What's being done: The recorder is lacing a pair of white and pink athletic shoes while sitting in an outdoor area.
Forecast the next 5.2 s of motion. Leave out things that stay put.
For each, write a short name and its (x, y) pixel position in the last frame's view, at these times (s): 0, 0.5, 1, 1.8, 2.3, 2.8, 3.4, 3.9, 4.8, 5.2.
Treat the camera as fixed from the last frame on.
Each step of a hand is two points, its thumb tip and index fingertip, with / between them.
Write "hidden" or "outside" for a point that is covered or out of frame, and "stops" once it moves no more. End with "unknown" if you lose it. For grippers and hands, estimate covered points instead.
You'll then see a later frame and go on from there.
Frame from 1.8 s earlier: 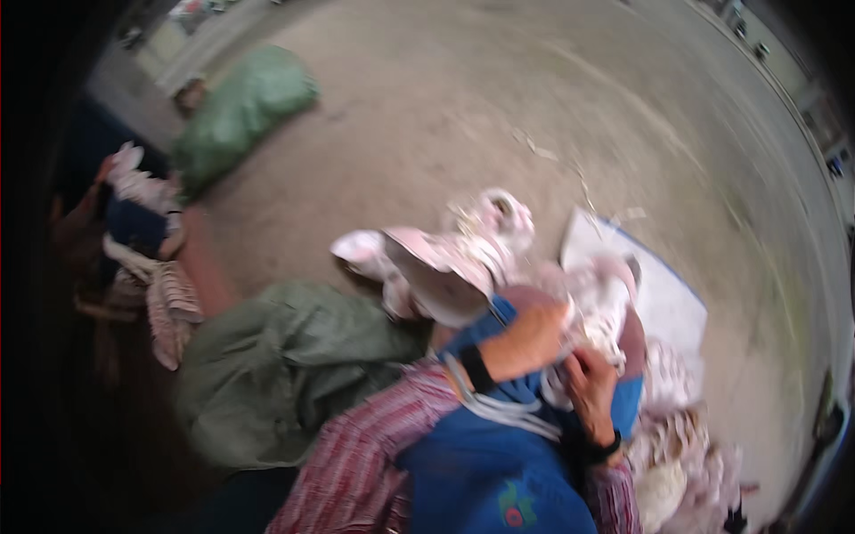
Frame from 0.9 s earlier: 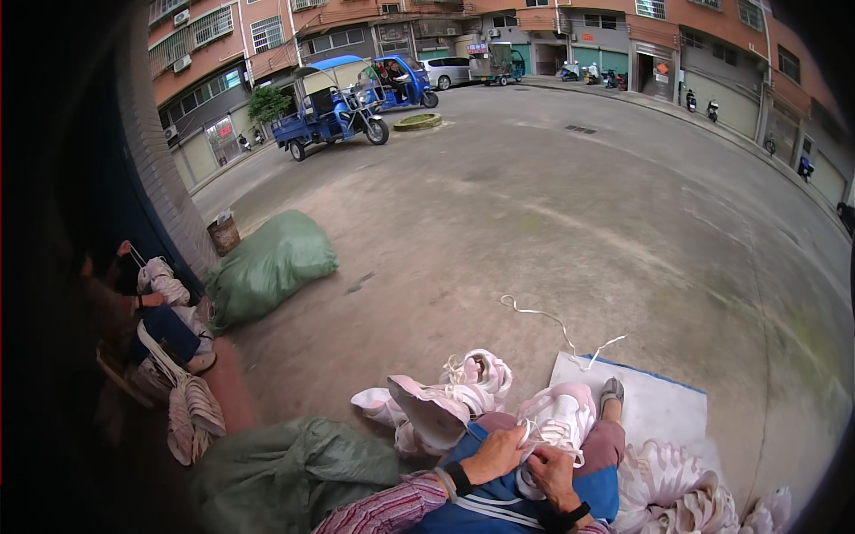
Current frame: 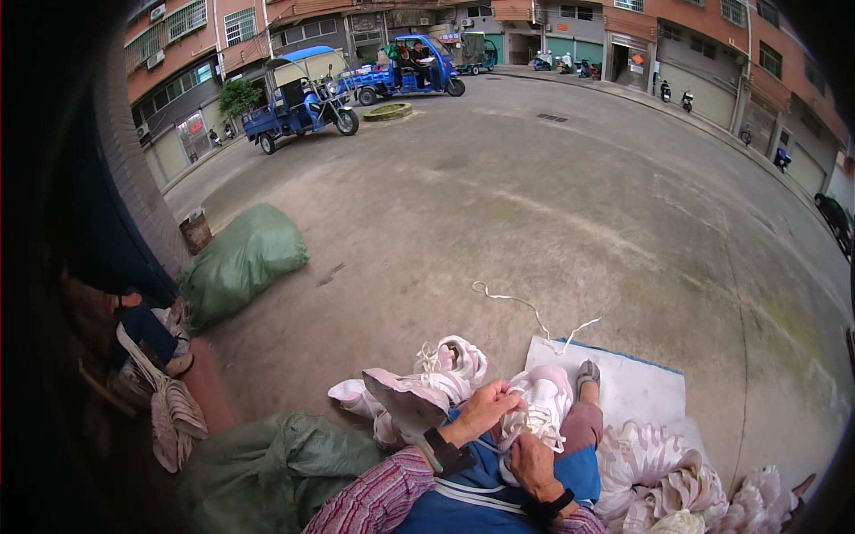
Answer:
laced white and pink shoe upper: (536, 411) (537, 412) (532, 415) (532, 421) (531, 420) (524, 419) (519, 426) (485, 452) (428, 428) (386, 422)
white shoelace: (534, 421) (525, 421) (524, 420) (525, 424) (517, 422) (510, 420) stops
left hand: (515, 400)/(518, 395) (499, 387)/(499, 392) (498, 390)/(498, 392) (495, 419)/(495, 414) (499, 445)/(489, 444) (509, 489)/(517, 470) (514, 487)/(509, 477) (427, 466)/(445, 465) (392, 411)/(368, 393) (382, 363)/(382, 372)
right hand: (515, 444)/(517, 444) (512, 444)/(516, 445) (533, 454)/(536, 454) (578, 412)/(578, 410) (541, 444)/(547, 436) (541, 431)/(558, 418) (550, 421)/(539, 420) (519, 436)/(524, 420) (471, 433)/(465, 426) (426, 437)/(420, 427)

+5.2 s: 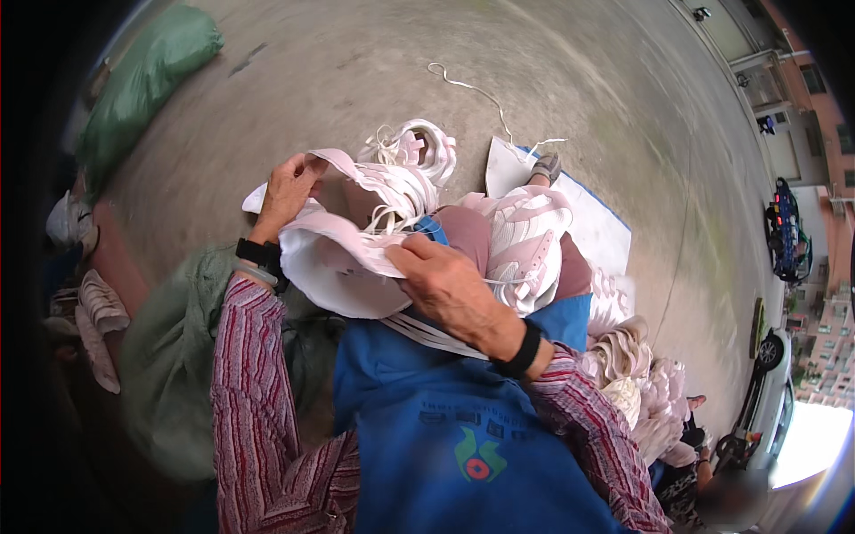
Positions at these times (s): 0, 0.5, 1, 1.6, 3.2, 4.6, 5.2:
laced white and pink shoe upper: (347, 262) (347, 233) (362, 225) (362, 233) stops
white and pink shoe upper: (525, 246) (525, 246) (551, 237) (541, 252) (522, 254) stops
stack of laced shoe uppers: (377, 182) (404, 177) (394, 182) stops
left hand: (322, 158)/(319, 170) (300, 162)/(304, 165) (358, 253)/(366, 221) (504, 287)/(507, 248) (475, 275)/(471, 257) (491, 278)/(502, 237) (465, 298)/(465, 290)
right hand: (405, 277)/(397, 261) (390, 250)/(386, 215) (509, 269)/(508, 248) (524, 292)/(546, 262) (531, 296)/(551, 268) (534, 296)/(546, 276) (521, 363)/(523, 355)

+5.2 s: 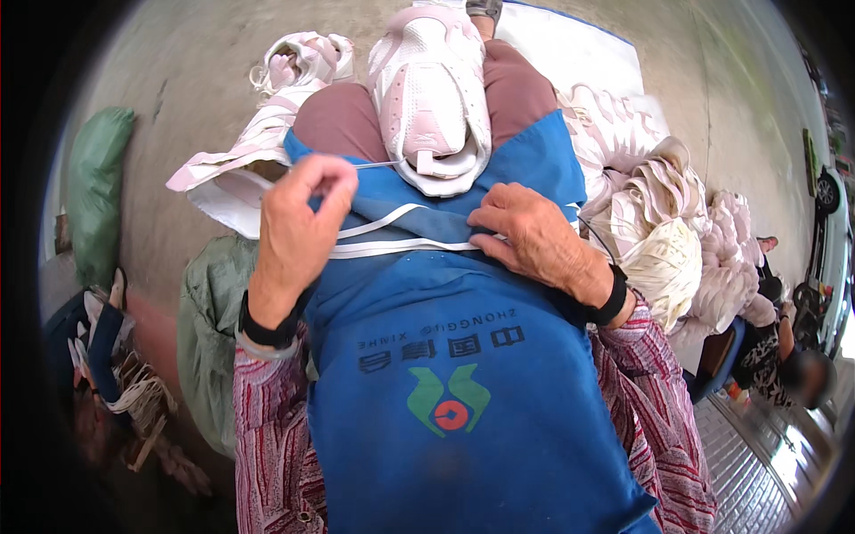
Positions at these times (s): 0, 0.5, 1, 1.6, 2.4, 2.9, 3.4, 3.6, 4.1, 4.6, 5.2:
flat white shoelace: (398, 214) (404, 225) (339, 181) (339, 171) (424, 245) (438, 241) (437, 251) (438, 262) (435, 266) stops
left hand: (348, 185)/(346, 176) (374, 262)/(370, 252) (209, 254)/(217, 251) (80, 273)/(106, 289) (306, 204)/(301, 204) (375, 152)/(369, 142) (354, 105)/(370, 95) (404, 111)/(387, 105) (412, 117)/(389, 117) (356, 84)/(366, 91) (421, 103)/(393, 103)
right hand: (484, 236)/(480, 223) (421, 227)/(410, 202) (473, 138)/(461, 134) (661, 36)/(610, 40) (546, 173)/(567, 171) (591, 80)/(578, 60) (483, 95)/(476, 98) (464, 92)/(462, 86) (466, 90)/(469, 86) (462, 72)/(462, 77) (454, 75)/(455, 86)

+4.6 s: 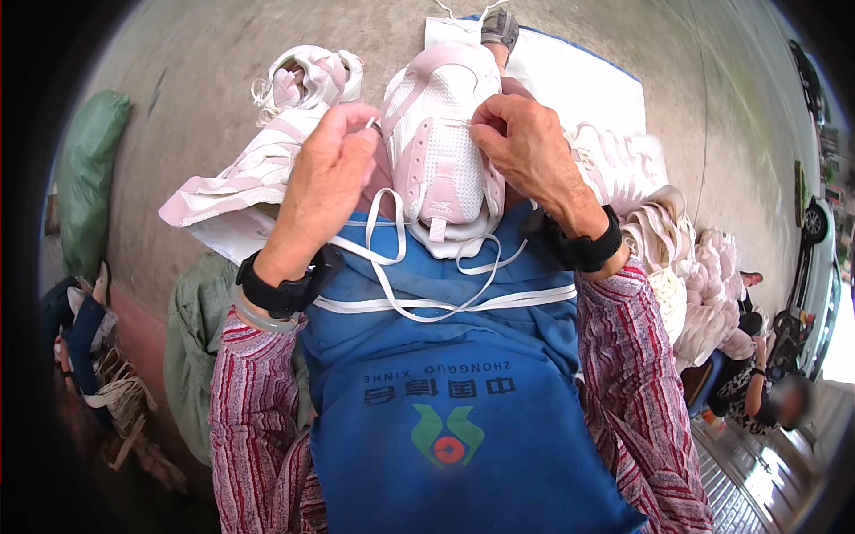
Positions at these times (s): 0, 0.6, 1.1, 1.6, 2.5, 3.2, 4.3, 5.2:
left hand: (372, 131)/(380, 136) (437, 154)/(405, 147) (434, 137)/(408, 145) (430, 137)/(412, 142) (442, 144)/(411, 147) (441, 135)/(406, 144) (446, 130)/(408, 143) (451, 128)/(406, 141)

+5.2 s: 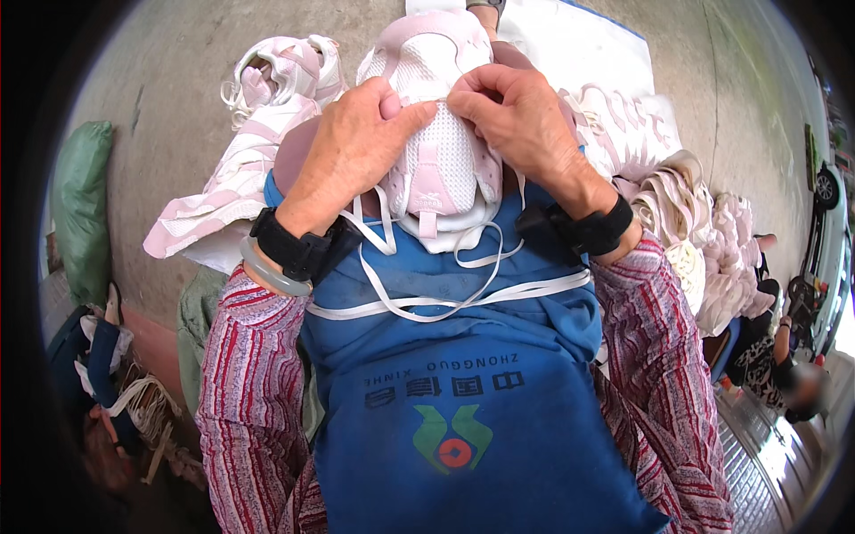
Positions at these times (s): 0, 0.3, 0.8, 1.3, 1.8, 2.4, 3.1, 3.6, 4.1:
left hand: (434, 106)/(384, 127) (425, 118)/(391, 122) (423, 105)/(412, 87) (419, 96)/(409, 86) (417, 96)/(406, 89) (417, 95)/(406, 88) (401, 114)/(381, 123) (409, 124)/(388, 132) (409, 108)/(393, 104)
right hand: (457, 105)/(460, 115) (459, 103)/(463, 108) (464, 100)/(461, 103) (459, 98)/(456, 93) (458, 97)/(458, 94) (458, 92)/(450, 85) (450, 94)/(445, 91) (443, 97)/(442, 86) (467, 102)/(470, 84)

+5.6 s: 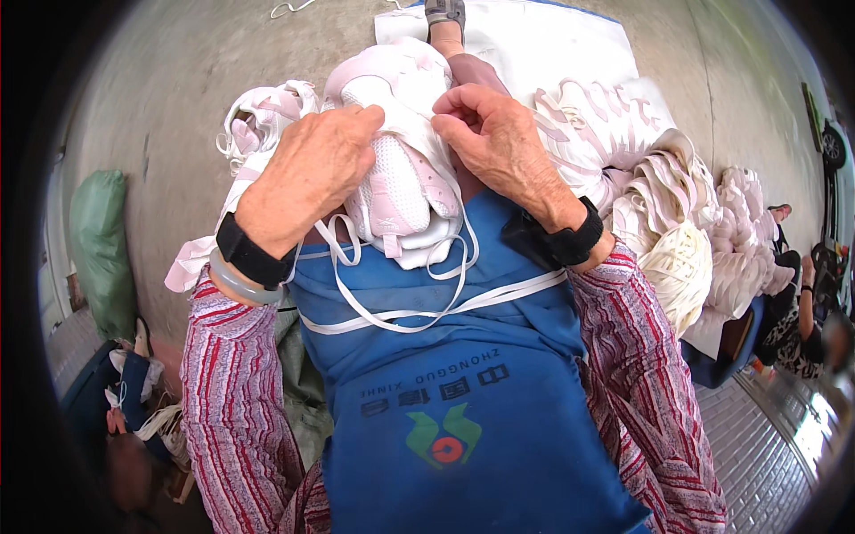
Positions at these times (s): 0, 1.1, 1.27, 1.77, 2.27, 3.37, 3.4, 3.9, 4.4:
white and pink shoe upper: (395, 150) (381, 160) (374, 122) (374, 122) (374, 122) (383, 170) (381, 174) (381, 174) (381, 158)
flat white shoelace: (412, 328) (398, 326) (342, 319) (355, 306) (367, 331) (261, 330) (263, 340) (231, 306) (230, 246)
left hand: (360, 145)/(358, 136) (288, 179)/(314, 160) (282, 189)/(307, 163) (294, 238)/(305, 215) (345, 268)/(355, 237) unknown

